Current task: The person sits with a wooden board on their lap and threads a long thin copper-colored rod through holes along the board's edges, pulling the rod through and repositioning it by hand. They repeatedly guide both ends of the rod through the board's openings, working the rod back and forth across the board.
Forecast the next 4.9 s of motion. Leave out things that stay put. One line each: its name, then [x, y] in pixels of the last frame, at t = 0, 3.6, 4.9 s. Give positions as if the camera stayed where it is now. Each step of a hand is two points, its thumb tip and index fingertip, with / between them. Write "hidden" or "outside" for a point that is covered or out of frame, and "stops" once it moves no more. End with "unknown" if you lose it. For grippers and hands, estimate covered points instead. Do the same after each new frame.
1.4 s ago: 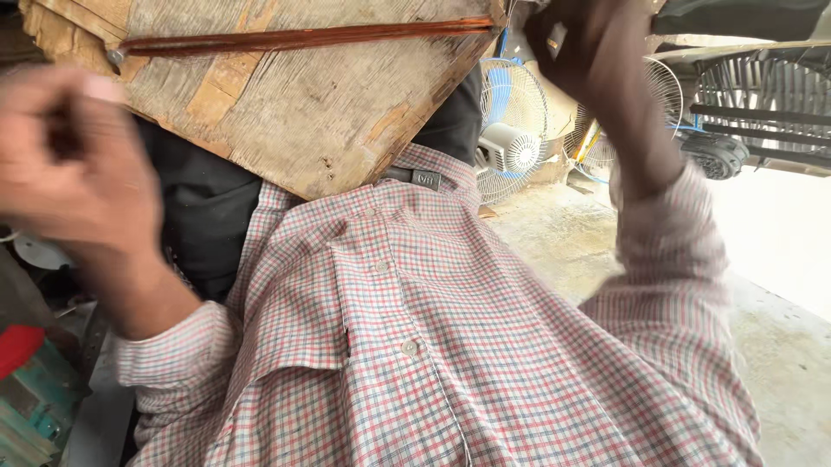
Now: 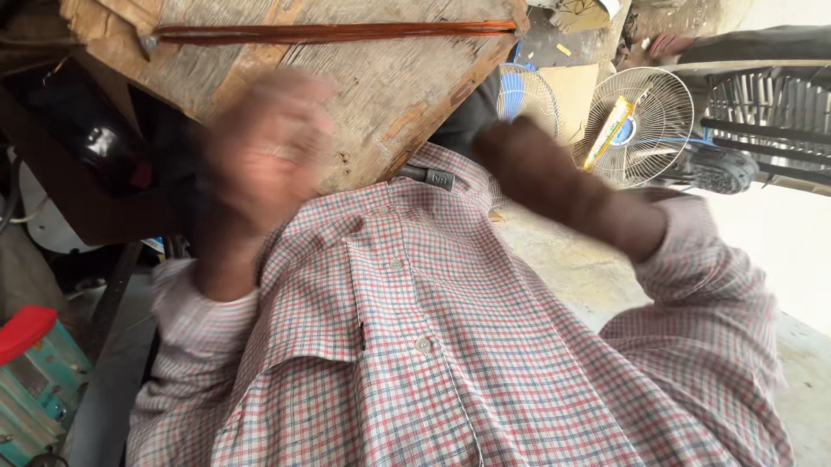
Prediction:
left hand: [324, 116]/[322, 98] [101, 46]/[78, 30] [131, 22]/[109, 3]
right hand: [488, 150]/[486, 155] outside outside

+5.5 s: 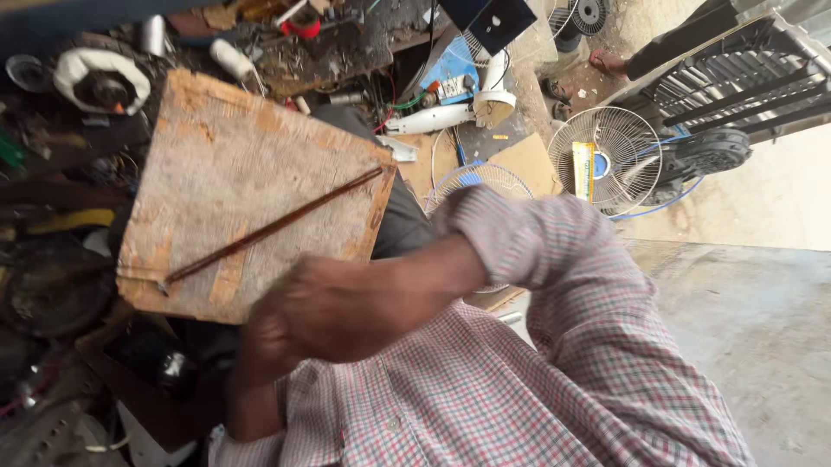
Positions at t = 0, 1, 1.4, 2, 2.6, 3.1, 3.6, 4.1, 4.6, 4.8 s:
square wooden board: [253, 197] [253, 197] [253, 197] [253, 197] [245, 212] [252, 206] [252, 197] [245, 197] [257, 218] [257, 218]
long thin copper wire bundle: [275, 226] [279, 224] [270, 225] [291, 222] [276, 234] [274, 234] [277, 229] [272, 228] [271, 225] [262, 237]
left hand: [319, 316]/[300, 273] [223, 280]/[202, 272] [319, 323]/[302, 282] [296, 279]/[288, 257] [333, 189]/[329, 181] [354, 175]/[350, 171] [412, 167]/[406, 146] [414, 196]/[408, 184] [319, 267]/[314, 262] [238, 297]/[239, 291]
right hand: [319, 342]/[326, 334] [424, 209]/[431, 205] [278, 337]/[307, 329] [517, 169]/[509, 173] [561, 101]/[563, 103] [558, 109]/[561, 116] [561, 85]/[560, 90] [560, 109]/[567, 111] [378, 198]/[376, 193] [195, 266]/[206, 247]

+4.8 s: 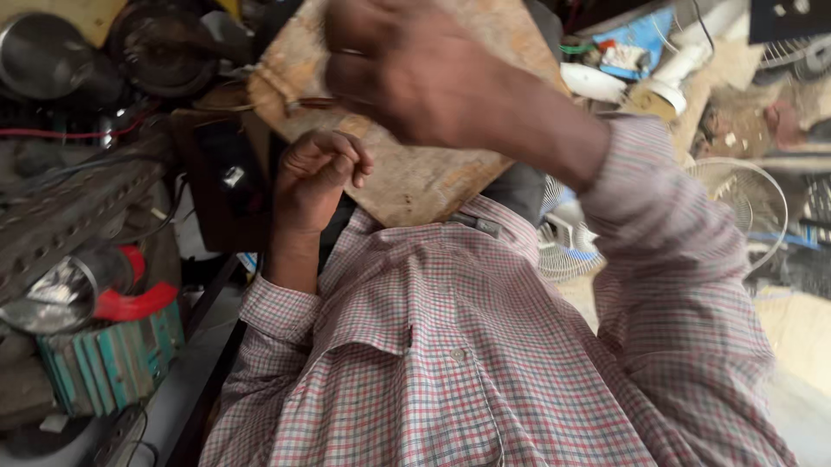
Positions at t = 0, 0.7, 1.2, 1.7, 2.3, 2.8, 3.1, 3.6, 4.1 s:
square wooden board: [409, 91] [409, 91] [408, 92] [405, 71] [402, 63] [410, 84] [393, 81] [408, 80] [433, 78]
long thin copper wire bundle: [422, 110] [429, 103] [437, 105] [418, 107] [419, 107] [420, 107] [443, 110] [415, 104] [440, 99]
left hand: [347, 154]/[351, 149] [281, 114]/[276, 110] [286, 110]/[271, 77] [247, 119]/[247, 108] [233, 112]/[224, 100] [255, 86]/[262, 78] [250, 92]/[258, 81] [276, 90]/[288, 83] [307, 90]/[305, 64]
right hand: [345, 102]/[365, 88] [481, 48]/[487, 40] [557, 162]/[558, 163] [360, 202]/[357, 200] [235, 51]/[245, 54] [518, 67]/[527, 73] [549, 102]/[554, 107] [553, 107]/[565, 114] [424, 200]/[430, 193]

